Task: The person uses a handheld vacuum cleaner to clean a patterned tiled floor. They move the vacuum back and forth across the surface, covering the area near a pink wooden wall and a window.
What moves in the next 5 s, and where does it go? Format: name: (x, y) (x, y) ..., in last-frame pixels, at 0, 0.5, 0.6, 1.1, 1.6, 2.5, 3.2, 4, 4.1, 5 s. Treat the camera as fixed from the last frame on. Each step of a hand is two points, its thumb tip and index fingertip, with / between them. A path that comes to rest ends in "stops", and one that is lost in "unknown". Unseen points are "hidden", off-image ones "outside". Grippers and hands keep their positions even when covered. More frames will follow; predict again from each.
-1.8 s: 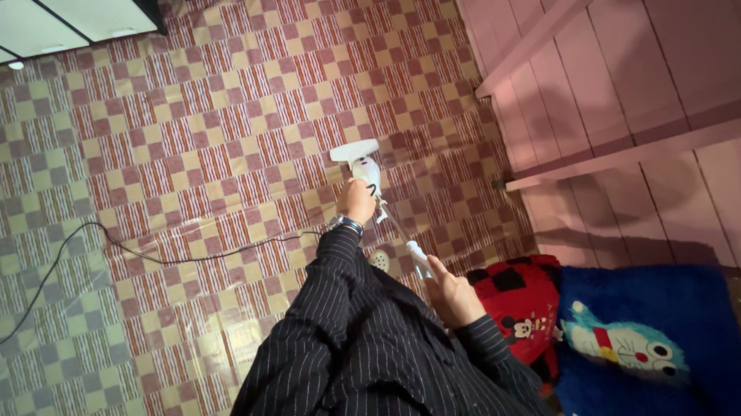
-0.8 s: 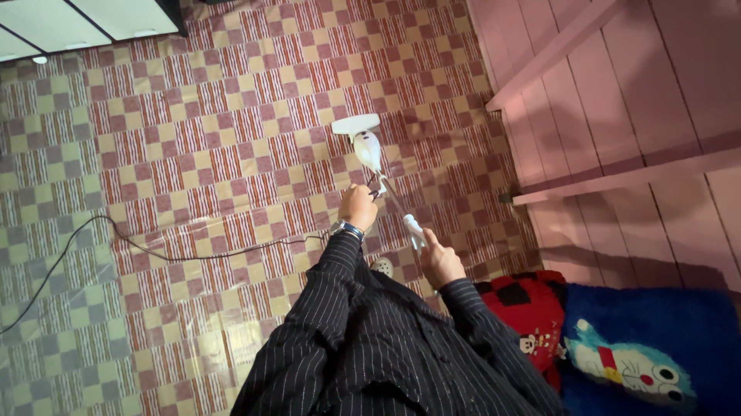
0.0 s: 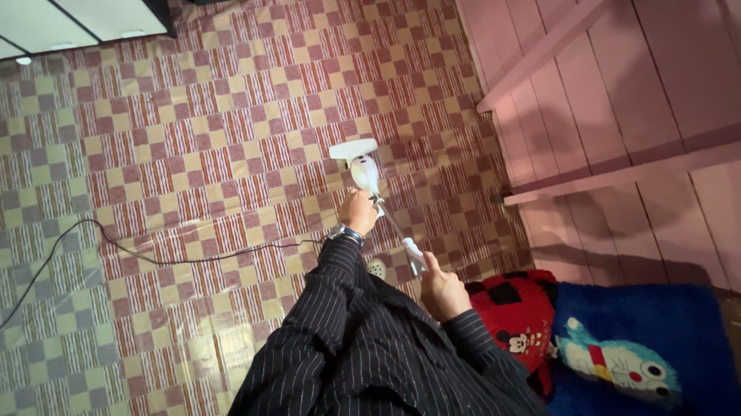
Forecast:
white stick vacuum cleaner: (365, 174) (355, 134) (353, 125) (340, 77) (322, 30) outside (346, 35) (343, 56) (340, 55) (339, 7)
black power cord: (220, 257) (212, 243) (210, 238) (204, 209) (184, 183) (177, 168) (204, 183) (195, 189) (194, 185) (192, 162)
left hand: (372, 204)/(370, 202) (360, 190)/(361, 188) (359, 183)/(359, 183) (349, 144)/(348, 143) (328, 115)/(326, 113) (319, 108)/(318, 103) (349, 124)/(348, 123) (336, 131)/(336, 129) (332, 126)/(333, 124) (326, 107)/(326, 103)
right hand: (424, 276)/(429, 252) (409, 220)/(413, 202) (407, 209)/(412, 192) (395, 155)/(399, 138) (374, 108)/(379, 93) (401, 41)/(401, 32) (426, 113)/(425, 96) (373, 152)/(370, 135) (364, 157)/(360, 141) (369, 106)/(380, 88)

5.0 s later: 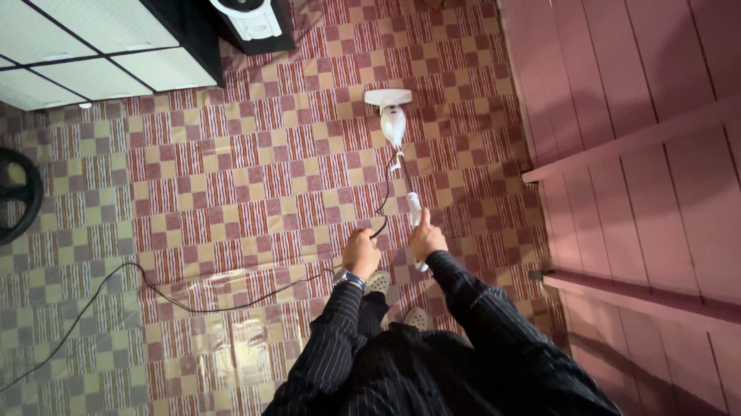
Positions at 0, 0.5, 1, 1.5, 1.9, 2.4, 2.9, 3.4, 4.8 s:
white stick vacuum cleaner: (394, 127) (397, 115) (407, 140) (414, 175) (415, 169) (403, 129) (405, 146) (415, 209) (440, 353)
black power cord: (236, 307) (241, 307) (252, 323) (264, 335) (265, 325) (251, 312) (247, 315) (257, 354) outside
left hand: (373, 242)/(372, 236) (379, 245)/(378, 238) (393, 257)/(394, 253) (415, 270)/(414, 268) (415, 268)/(414, 267) (392, 258)/(393, 250) (397, 254)/(395, 253) (417, 301)/(418, 293) (443, 398)/(444, 390)
right hand: (416, 229)/(428, 209) (438, 206)/(443, 186) (443, 237)/(458, 216) (461, 283)/(467, 259) (467, 281)/(475, 257) (448, 219)/(454, 201) (449, 250)/(456, 230) (462, 322)/(469, 299) outside

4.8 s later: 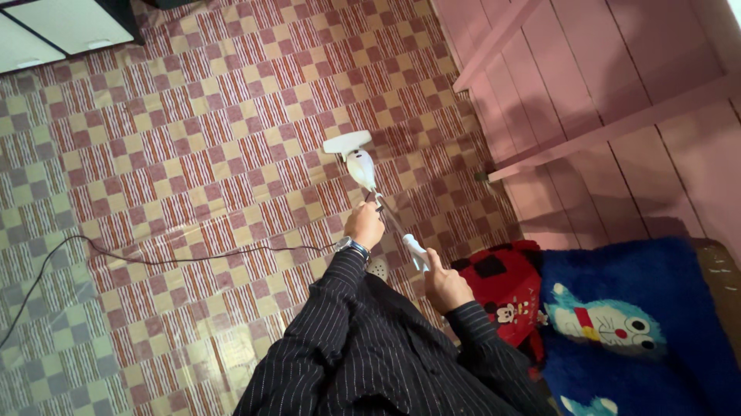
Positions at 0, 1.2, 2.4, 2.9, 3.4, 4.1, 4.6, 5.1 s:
white stick vacuum cleaner: (362, 171) (348, 136) (373, 170) (365, 155) (363, 128) (381, 154) (388, 159) (379, 131)
black power cord: (213, 258) (201, 251) (216, 254) (211, 252) (210, 249) (224, 253) (235, 246) (235, 234)
left hand: (375, 216)/(376, 212) (357, 215)/(357, 214) (378, 218)/(379, 216) (369, 218)/(368, 216) (367, 206)/(367, 203) (385, 213)/(385, 210) (393, 211)/(393, 208) (389, 192)/(390, 191)
right hand: (428, 276)/(432, 249) (403, 234)/(409, 215) (443, 276)/(448, 251) (409, 258)/(416, 238) (425, 214)/(429, 199) (461, 249)/(464, 226) (465, 262)/(465, 239) (455, 223)/(457, 203)

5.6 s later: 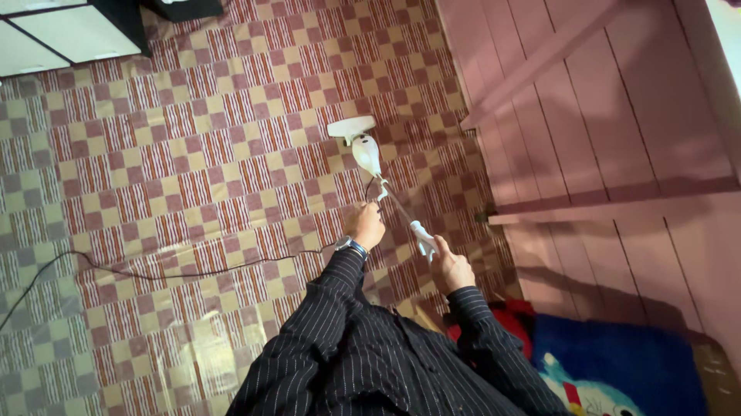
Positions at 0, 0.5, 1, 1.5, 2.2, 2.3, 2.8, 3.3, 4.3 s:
white stick vacuum cleaner: (366, 156) (352, 114) (343, 76) (342, 39) (345, 24) (347, 29) (360, 73) (357, 98) (353, 41)
black power cord: (213, 273) (196, 241) (192, 223) (209, 197) (216, 189) (216, 192) (208, 207) (200, 212) (203, 192)
left hand: (377, 218)/(376, 218) (360, 170)/(360, 170) (339, 161)/(339, 159) (349, 137)/(348, 135) (353, 143)/(354, 141) (353, 146)/(355, 145) (360, 154)/(360, 154) (361, 158)/(360, 158) (350, 142)/(351, 138)
right hand: (434, 256)/(437, 236) (417, 217)/(420, 193) (404, 170)/(406, 150) (402, 122)/(401, 105) (416, 98)/(411, 84) (418, 107)/(413, 90) (434, 166)/(431, 146) (404, 203)/(408, 182) (394, 130)/(396, 113)

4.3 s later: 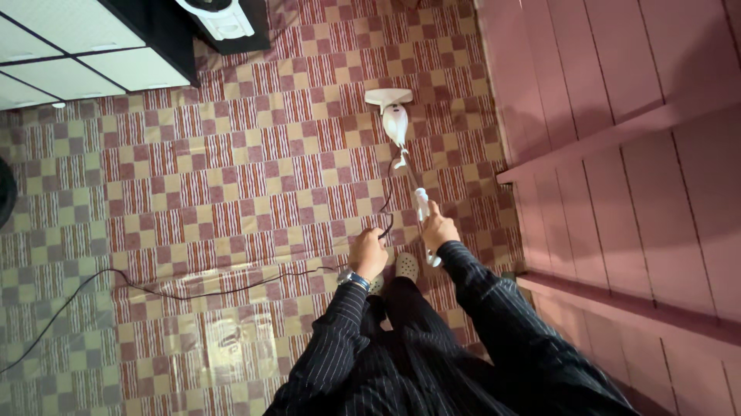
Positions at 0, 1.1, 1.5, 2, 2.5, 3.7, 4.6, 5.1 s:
white stick vacuum cleaner: (395, 126) (411, 121) (414, 150) (418, 188) (421, 224) (435, 284) (442, 354) (437, 325)
black power cord: (232, 290) (253, 288) (251, 295) (251, 308) (245, 320) (273, 384) outside (266, 413)
left hand: (382, 241)/(382, 235) (403, 238)/(403, 234) (407, 249)/(407, 248) (413, 254)/(412, 252) (418, 273)/(418, 270) (428, 359)/(430, 353) (430, 396)/(434, 389) (426, 388)/(429, 384)
right hand: (428, 220)/(431, 201) (467, 212)/(469, 194) (471, 253)/(473, 233) (472, 302)/(474, 280) (473, 348)/(476, 323) (487, 404)/(489, 380) outside outside/(482, 414)

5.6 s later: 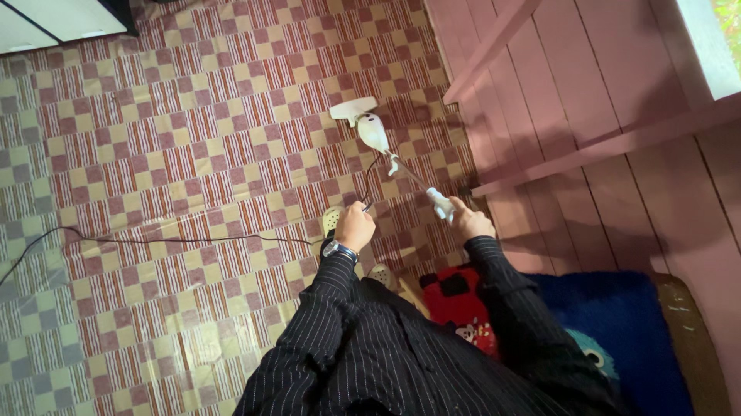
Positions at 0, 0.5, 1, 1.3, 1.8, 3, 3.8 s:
white stick vacuum cleaner: (373, 134) (385, 165) (380, 170) (375, 147) (373, 113) (400, 148) (377, 62)
black power cord: (206, 240) (216, 245) (215, 240) (208, 230) (202, 210) (236, 224) (224, 171)
left hand: (365, 212)/(364, 209) (383, 218)/(378, 221) (382, 213)/(379, 216) (377, 200)/(374, 203) (373, 170)/(370, 176) (410, 194)/(407, 196) (383, 123)/(382, 129)
right hand: (454, 213)/(452, 198) (465, 266)/(464, 245) (425, 275)/(431, 254) (410, 249)/(416, 229) (415, 205)/(419, 187) (479, 258)/(482, 234) (445, 159)/(447, 134)

